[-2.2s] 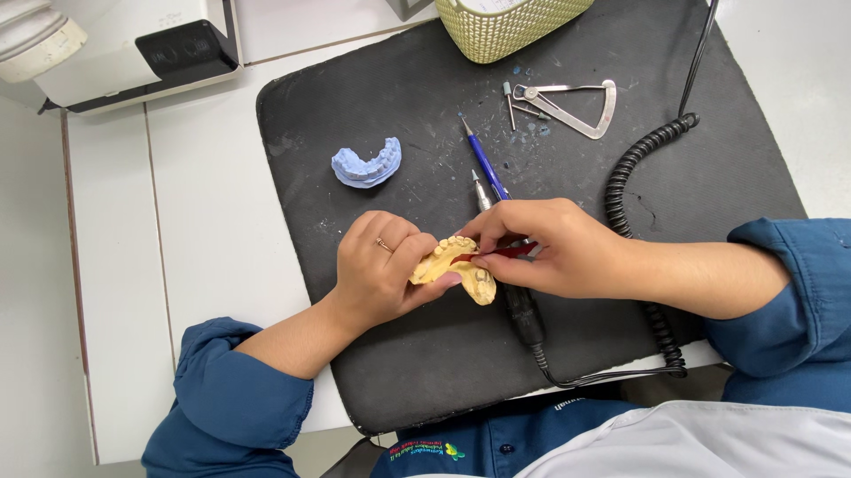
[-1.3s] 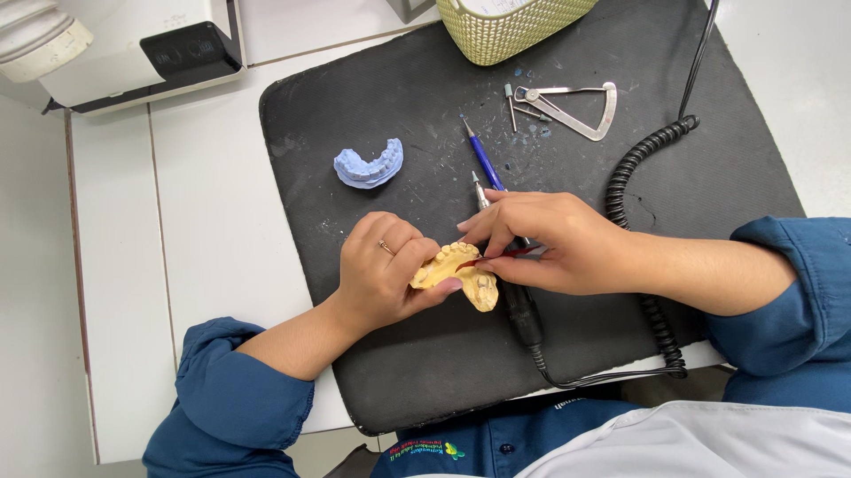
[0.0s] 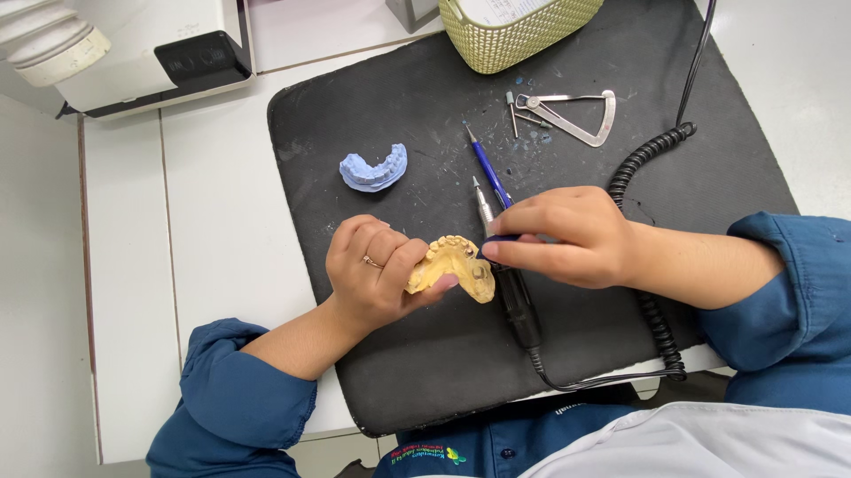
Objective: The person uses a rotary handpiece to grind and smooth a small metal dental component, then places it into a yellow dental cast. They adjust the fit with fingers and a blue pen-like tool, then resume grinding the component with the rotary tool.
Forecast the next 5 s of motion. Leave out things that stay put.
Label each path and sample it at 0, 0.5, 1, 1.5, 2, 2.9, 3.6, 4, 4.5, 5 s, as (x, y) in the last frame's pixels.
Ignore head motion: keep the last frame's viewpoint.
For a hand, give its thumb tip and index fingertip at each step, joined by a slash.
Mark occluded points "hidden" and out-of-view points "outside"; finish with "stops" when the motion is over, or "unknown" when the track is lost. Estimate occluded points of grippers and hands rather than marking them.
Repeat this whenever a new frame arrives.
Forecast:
yellow dental cast: (452, 266) (452, 262) (452, 260) (455, 259) (466, 268) (474, 279) (480, 282) stops
blue and red articulating paper strip: (503, 240) (500, 238) (494, 224) (488, 239) (548, 208) (550, 213) (542, 215) (534, 228) (524, 244) (514, 260)
left hand: (463, 277)/(422, 251) (462, 273)/(421, 247) (461, 270)/(422, 246) (463, 270)/(424, 246) (475, 279)/(437, 254) (481, 289)/(443, 264) (486, 291)/(449, 266) (485, 288)/(448, 265) (489, 290)/(449, 267) (487, 283)/(450, 266)
right hand: (509, 249)/(491, 244) (504, 248)/(507, 226) (500, 230)/(504, 217) (495, 247)/(490, 231) (512, 269)/(494, 257) (514, 267)/(498, 260) (515, 276)/(492, 265) (510, 277)/(500, 261) (502, 288)/(492, 265) (498, 276)/(495, 257)

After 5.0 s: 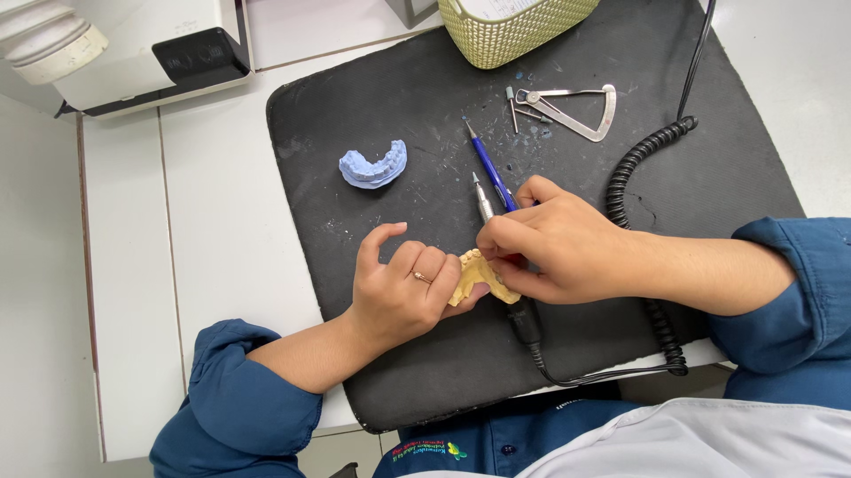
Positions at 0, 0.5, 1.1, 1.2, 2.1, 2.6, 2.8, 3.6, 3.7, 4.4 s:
yellow dental cast: (480, 275) (479, 275) (475, 275) (475, 275) (469, 271) (469, 277) (483, 271) (469, 255) stops
blue and red articulating paper strip: (512, 258) (511, 256) (511, 254) (509, 253) (501, 253) (509, 238) (513, 226) (517, 229) (511, 226) (518, 223)
left hand: (485, 281)/(447, 264) (485, 282)/(447, 261) (480, 283)/(445, 258) (477, 283)/(442, 258) (478, 278)/(445, 258) (477, 280)/(440, 260) (486, 278)/(445, 258) (476, 260)/(437, 243) stops
right hand: (496, 274)/(493, 256) (494, 277)/(496, 264) (500, 272)/(499, 254) (499, 270)/(498, 254) (497, 264)/(499, 249) (511, 250)/(499, 223) (510, 237)/(503, 217) (504, 239)/(506, 230) (500, 238)/(497, 228) (505, 235)/(505, 231)

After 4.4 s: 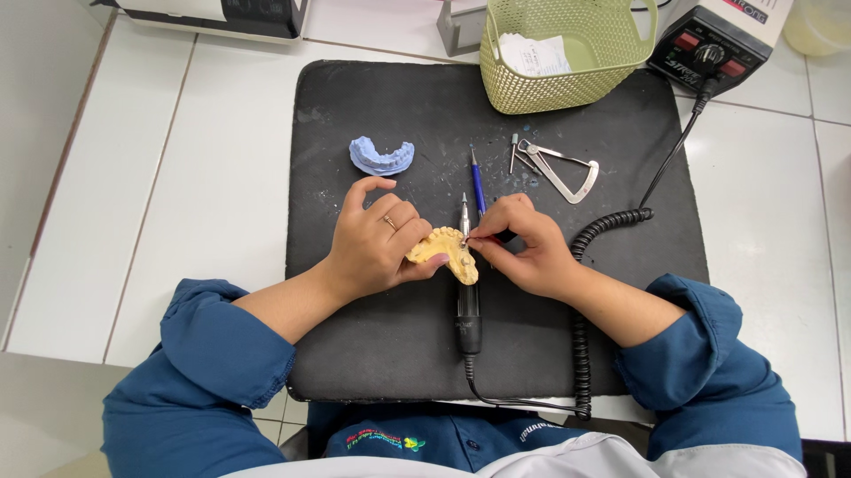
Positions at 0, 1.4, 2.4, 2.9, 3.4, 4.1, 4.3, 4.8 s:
yellow dental cast: (444, 251) (454, 252) (455, 255) (452, 258) (451, 258) (450, 268) (450, 260) (450, 258)
blue and red articulating paper strip: (492, 238) (503, 242) (534, 241) (508, 241) (493, 250) (507, 236) (498, 254) (500, 246)
right hand: (478, 246)/(480, 241) (485, 252)/(494, 246) (504, 262)/(509, 249) (484, 250)/(489, 241) (474, 260)/(478, 249) (485, 245)/(490, 235) (477, 265)/(480, 257) (480, 253)/(485, 247)

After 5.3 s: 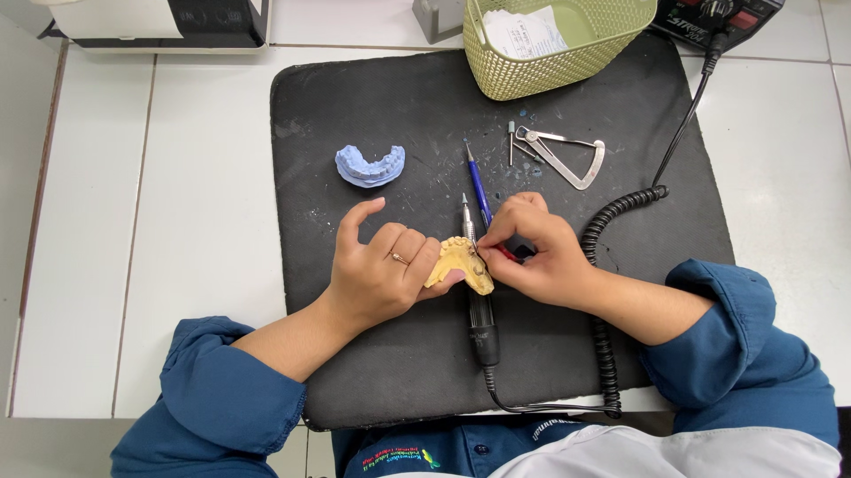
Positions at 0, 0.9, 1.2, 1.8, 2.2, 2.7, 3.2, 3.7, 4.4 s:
yellow dental cast: (460, 263) (460, 263) (456, 269) (451, 277) (454, 276) (446, 266) (445, 262) (450, 270) (458, 285)
blue and red articulating paper strip: (508, 252) (502, 249) (505, 257) (518, 248) (506, 265) (500, 250) (510, 221) (490, 256) (486, 272)
left hand: (463, 269)/(428, 244) (463, 272)/(429, 246) (461, 277)/(430, 252) (457, 286)/(428, 260) (461, 287)/(430, 260) (454, 274)/(424, 252) (451, 271)/(422, 249) (456, 279)/(424, 253) (466, 294)/(433, 266)
right hand: (484, 252)/(488, 248) (476, 260)/(486, 252) (478, 269)/(485, 260) (489, 262)/(497, 254) (485, 280)/(488, 271) (491, 258)/(499, 245) (488, 239)/(498, 204) (487, 268)/(496, 254) (484, 287)/(491, 279)

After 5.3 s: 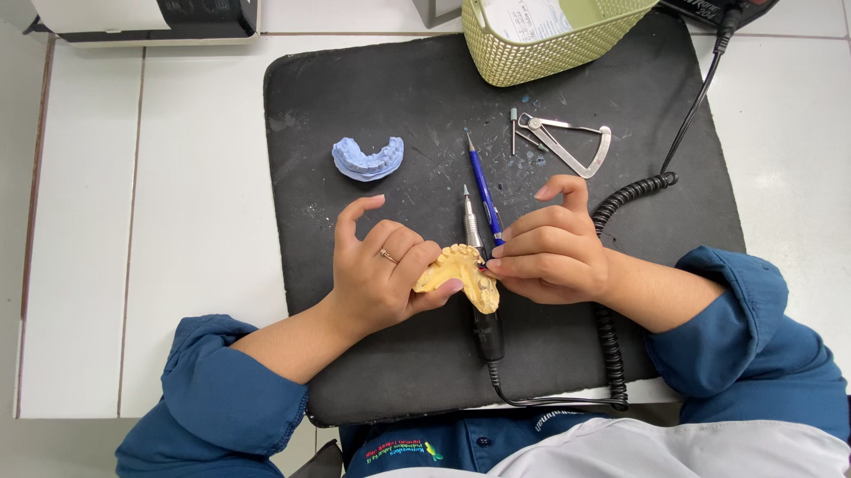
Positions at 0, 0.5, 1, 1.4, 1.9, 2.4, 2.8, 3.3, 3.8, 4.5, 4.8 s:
yellow dental cast: (459, 274) (460, 274) (461, 273) (460, 271) (428, 238) (428, 248) stops
blue and red articulating paper strip: (487, 266) (485, 256) (487, 256) (483, 264) (493, 158) stops
small dental bridge: hidden hidden hidden hidden hidden hidden (431, 228) (438, 218) (434, 213) (424, 211) (419, 210)
left hand: (466, 283)/(432, 255) (465, 283)/(432, 253) (465, 281)/(433, 251) (465, 281)/(434, 251) (434, 242)/(399, 219) (412, 234)/(433, 191) (437, 236)/(433, 201) (432, 231)/(446, 199) (419, 215)/(440, 189) (412, 210)/(424, 194) (421, 216)/(425, 200)
right hand: (485, 274)/(496, 267) (487, 258)/(495, 253) (488, 258)/(500, 255) (482, 269)/(491, 264) (550, 150)/(551, 141) (511, 184)/(523, 194) (520, 181)/(507, 176) (522, 182)/(520, 187) (535, 165)/(518, 160) (517, 180)/(509, 165) (517, 182)/(505, 171)

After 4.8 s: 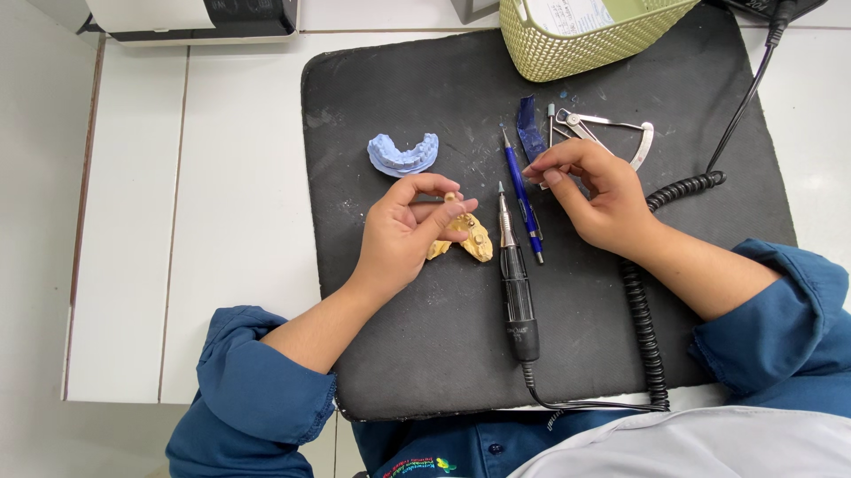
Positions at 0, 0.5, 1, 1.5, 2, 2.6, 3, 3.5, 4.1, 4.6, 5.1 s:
yellow dental cast: (460, 236) (460, 236) (460, 236) (463, 237) (452, 239) (456, 243) (467, 269) (493, 296) (511, 289) stops
small dental bridge: (452, 200) (478, 231) (479, 237) (479, 235) (460, 235) (459, 244) hidden hidden hidden hidden hidden
left hand: (455, 206)/(458, 191) (474, 230)/(481, 220) (470, 229)/(481, 226) (470, 234)/(483, 212) (462, 252)/(468, 205) (463, 253)/(464, 216) (477, 275)/(445, 306) (508, 312)/(465, 322) (514, 314)/(506, 282) (514, 320)/(512, 298) (515, 321)/(515, 302)
right hand: (550, 175)/(538, 164) (549, 179)/(537, 172) (548, 180)/(536, 172) (549, 182)/(538, 175) (547, 184)/(535, 178) (544, 187)/(535, 181) (531, 220)/(529, 203) (503, 313)/(501, 286) (519, 313)/(529, 283) (519, 313)/(534, 291) (523, 321)/(538, 298)

